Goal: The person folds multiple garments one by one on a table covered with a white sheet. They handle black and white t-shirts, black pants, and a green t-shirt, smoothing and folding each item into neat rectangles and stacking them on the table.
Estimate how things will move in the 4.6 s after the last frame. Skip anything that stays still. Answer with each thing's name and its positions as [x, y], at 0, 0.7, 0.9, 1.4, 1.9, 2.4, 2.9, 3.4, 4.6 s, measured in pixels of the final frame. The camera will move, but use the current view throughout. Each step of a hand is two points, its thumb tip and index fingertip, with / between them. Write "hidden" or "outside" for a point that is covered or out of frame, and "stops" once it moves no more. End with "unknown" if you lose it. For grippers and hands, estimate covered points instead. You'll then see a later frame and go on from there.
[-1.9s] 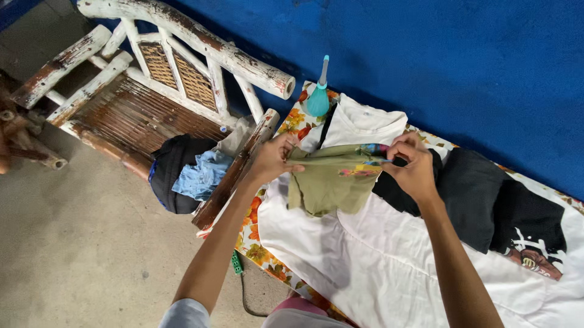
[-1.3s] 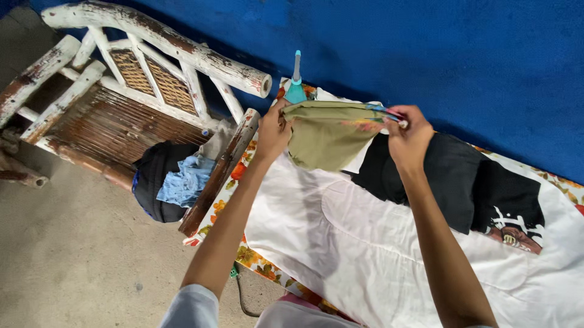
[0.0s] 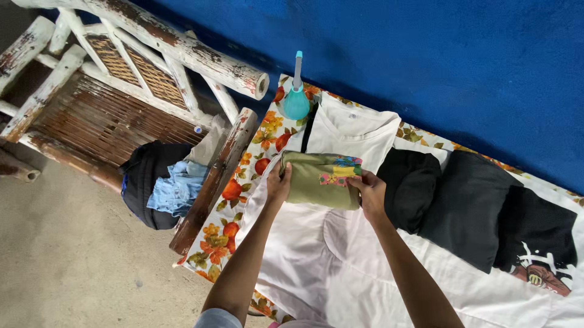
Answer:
left hand: [289, 163]/[286, 160] [296, 171]/[296, 154] [293, 162]/[298, 151] [334, 179]/[337, 157] [339, 208]/[354, 177] [334, 201]/[342, 181] [288, 168]/[280, 160] [288, 181]/[279, 181] [288, 186]/[296, 194]
right hand: [352, 178]/[354, 169] [352, 161]/[361, 159] [353, 161]/[360, 159] [355, 154]/[363, 155] [355, 149]/[358, 147] [352, 146]/[359, 148] [333, 173]/[355, 156] [333, 167]/[335, 164] [340, 170]/[341, 166]

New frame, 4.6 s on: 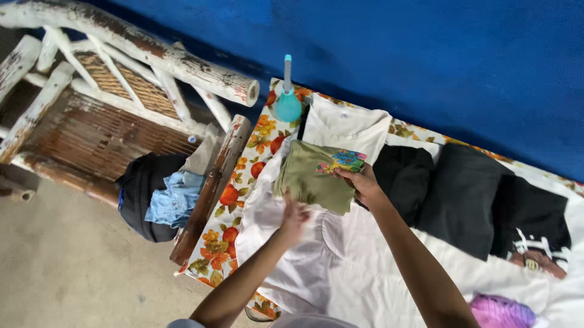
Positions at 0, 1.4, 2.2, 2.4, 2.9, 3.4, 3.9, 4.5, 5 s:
olive green t-shirt with colorful print: [318, 175] [347, 196] [485, 277] [512, 272] [579, 239] outside outside stops
pink, white and blue garment: [502, 313] [502, 313] [502, 313] [502, 313] [502, 313] [502, 313] [502, 313] outside outside
left hand: [287, 189]/[296, 197] [335, 205]/[326, 171] [461, 271]/[454, 240] [485, 269]/[473, 234] [544, 236]/[524, 203] [545, 260]/[558, 226] [489, 244]/[534, 243] [462, 282]/[471, 273] [453, 274]/[448, 271]
right hand: [338, 171]/[339, 167] [394, 203]/[378, 198] [506, 290]/[499, 278] [528, 287]/[528, 276] outside outside [542, 250]/[551, 236] [501, 318]/[512, 327] [496, 317]/[511, 296]

